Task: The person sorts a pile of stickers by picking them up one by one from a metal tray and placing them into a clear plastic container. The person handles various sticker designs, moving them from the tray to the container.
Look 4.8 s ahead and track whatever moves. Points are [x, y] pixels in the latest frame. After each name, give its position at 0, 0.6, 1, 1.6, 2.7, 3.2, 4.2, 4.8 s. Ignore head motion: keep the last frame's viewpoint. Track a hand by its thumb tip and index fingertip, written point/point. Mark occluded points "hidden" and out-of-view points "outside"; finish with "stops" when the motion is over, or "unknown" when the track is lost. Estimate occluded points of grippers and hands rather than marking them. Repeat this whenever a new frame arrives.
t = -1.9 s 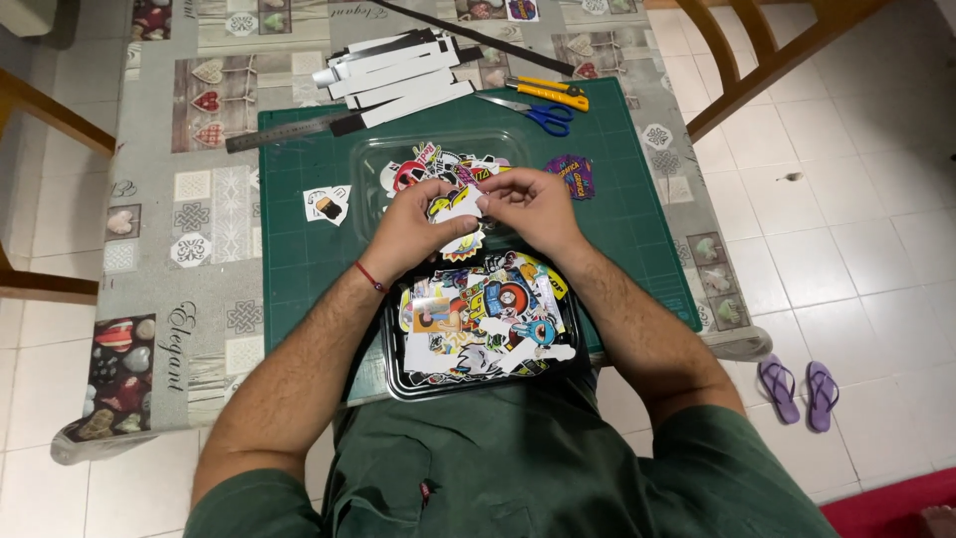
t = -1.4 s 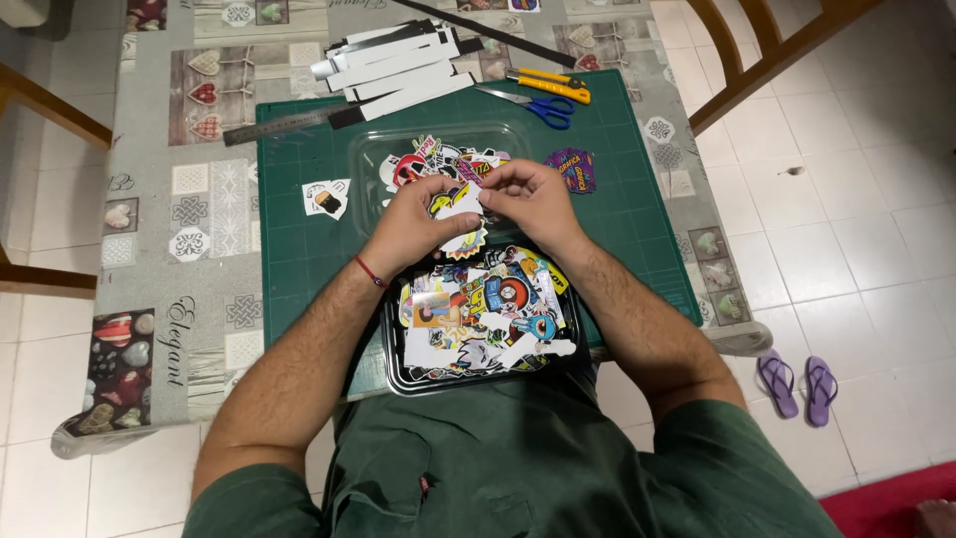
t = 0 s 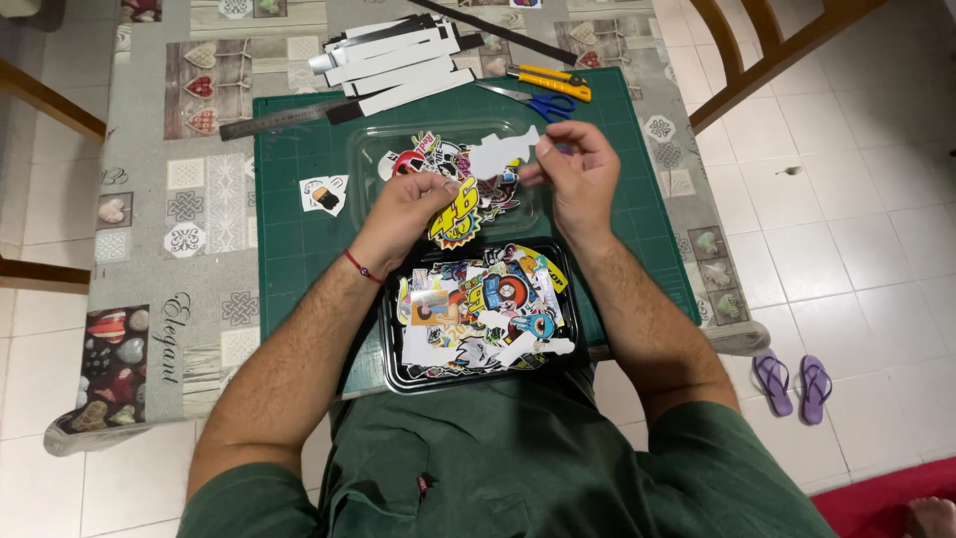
yellow number 46 sticker: [454, 211] [452, 200] [450, 191] [439, 178] [507, 128] hidden hidden hidden
round spiky sun sticker: [462, 229] [454, 224] [462, 219] [483, 178] [487, 179] hidden hidden hidden
black and yellow figure sticker: hidden hidden hidden hidden [436, 163] [468, 188] [473, 165] [473, 156]
left hand: [451, 182]/[454, 188] [445, 178]/[450, 181] [438, 169]/[447, 171] [429, 159]/[438, 159] [419, 168]/[427, 138] [452, 186]/[439, 156] [425, 207]/[430, 176] [441, 188]/[447, 179]
right hand: [540, 143]/[548, 131] [479, 187]/[472, 182] [471, 208]/[471, 185] [496, 173]/[496, 147] [533, 141]/[537, 125] [492, 180]/[491, 158] stops

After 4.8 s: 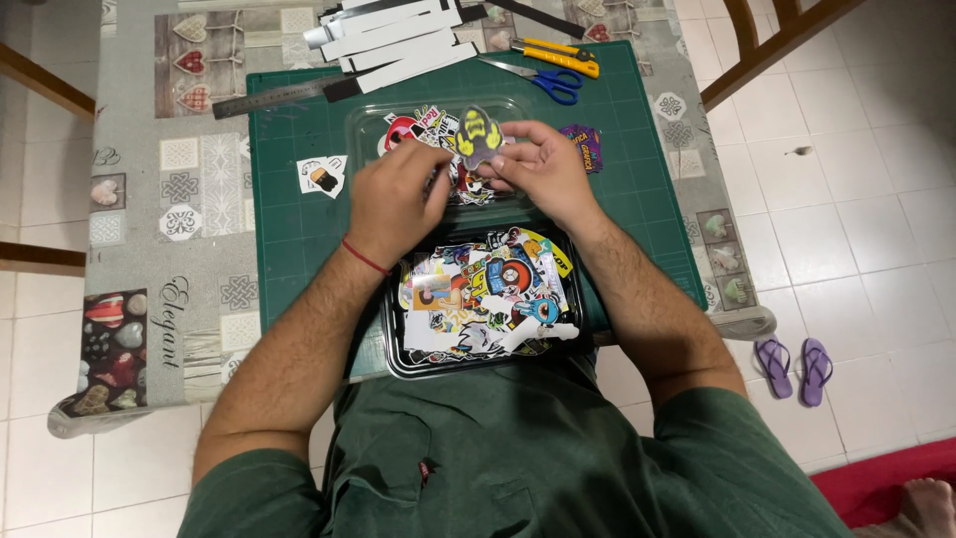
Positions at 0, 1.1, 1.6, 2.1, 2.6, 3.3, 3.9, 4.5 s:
orange and blue hooded cartoon sticker: [509, 276] [509, 276] [509, 276] [509, 276] [509, 276] [525, 282] [512, 261] [492, 211]
left hand: [444, 169]/[450, 161] [520, 312]/[484, 261] [507, 319]/[498, 271] [502, 310]/[497, 261] [506, 313]/[499, 239] [515, 298]/[526, 247] [512, 266]/[517, 246] [498, 229]/[496, 204]
right hand: [493, 164]/[498, 131] [498, 161]/[496, 140] [494, 163]/[493, 141] [502, 165]/[497, 136] [498, 166]/[493, 138] [496, 168]/[490, 146] [495, 168]/[490, 150] [564, 115]/[501, 148]

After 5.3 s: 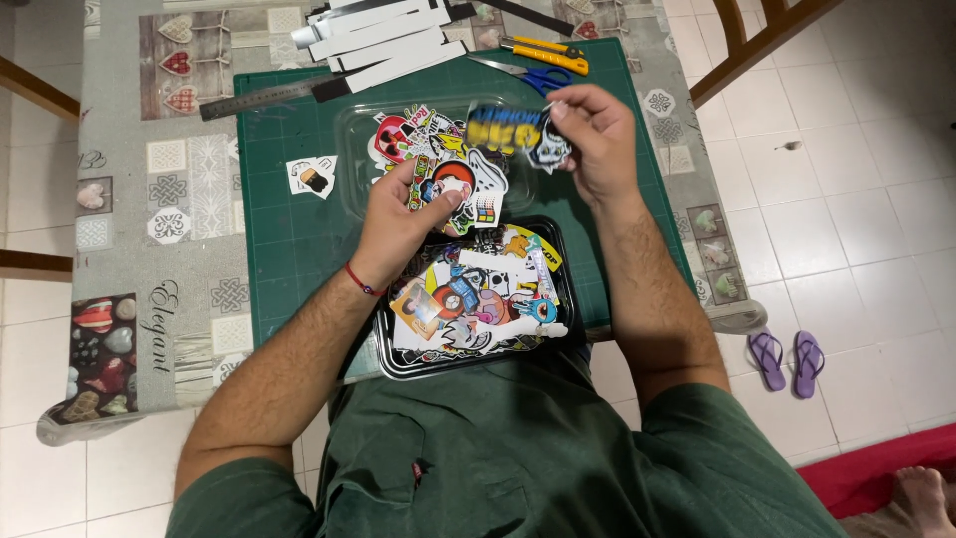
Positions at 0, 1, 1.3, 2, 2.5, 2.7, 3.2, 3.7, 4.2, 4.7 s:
orange and blue hooded cartoon sticker: [450, 181] [430, 162] [414, 152] [411, 151] [421, 154] [438, 167] [419, 155] stops
small Windows logo sticker: [485, 212] [477, 186] [487, 165] [493, 165] hidden hidden hidden hidden hidden hidden
white and black skull sticker: [487, 178] [462, 154] [448, 144] [444, 141] [455, 148] [469, 158] [508, 109] hidden hidden hidden
green-edged black logo sticker: hidden [448, 192] [442, 178] [439, 176] [449, 182] [461, 194] [446, 178] [456, 180] [458, 180] [485, 132]
small pale pink sticker: [453, 188] [433, 171] [419, 160] [414, 158] [425, 162] [440, 176] [424, 162] stops
yellow and green lettering sticker: [420, 182] [401, 170] [387, 155] [384, 155] [395, 161] [412, 170] [393, 162] [399, 164] [398, 166] [392, 159]
left hand: [463, 196]/[453, 182] [440, 171]/[428, 152] [419, 160]/[404, 142] [420, 158]/[405, 142] [426, 162]/[415, 144] [442, 175]/[434, 156] [428, 163]/[420, 142] [430, 159]/[423, 148] [429, 163]/[421, 149] [424, 163]/[413, 145]
right hand: [549, 111]/[551, 104] [483, 184]/[480, 148] [495, 168]/[493, 144] [505, 156]/[501, 137] [492, 148]/[484, 132] [479, 172]/[480, 146] [520, 127]/[541, 106] [486, 154]/[476, 141] [472, 183]/[473, 153] [505, 139]/[510, 113]

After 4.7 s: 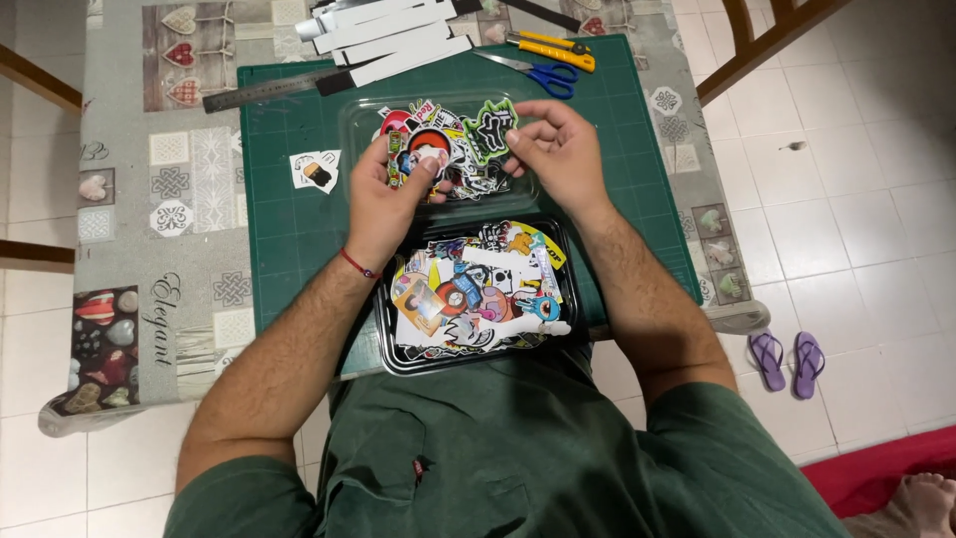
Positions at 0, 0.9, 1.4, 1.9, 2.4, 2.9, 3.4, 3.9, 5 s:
orange and blue hooded cartoon sticker: [426, 149] [487, 146] [485, 158] [485, 158] [485, 158] [485, 158] [485, 158] hidden hidden
small pale pink sticker: [430, 158] [465, 191] [460, 186] [477, 171] [484, 157] hidden hidden hidden hidden
narrow white text sticker: hidden hidden hidden hidden [438, 179] [465, 196] [496, 113] hidden hidden
yellow and green lettering sticker: [397, 155] [433, 177] [429, 173] [425, 174] [436, 178] [446, 182] [444, 189] [461, 187] [469, 158]
left hand: [429, 159]/[418, 142] [466, 195]/[456, 166] [456, 180]/[453, 169] [445, 169]/[448, 169] [428, 160]/[454, 156] [468, 205]/[468, 164] [457, 209]/[461, 158] [464, 206]/[459, 159] [464, 202]/[452, 150]
right hand: [510, 137]/[515, 110] [510, 136]/[513, 125] [503, 134]/[521, 90] [483, 167]/[484, 150] [494, 148]/[499, 117] [470, 180]/[470, 164] [512, 131]/[515, 122] [483, 159]/[473, 162] [493, 157]/[491, 138]

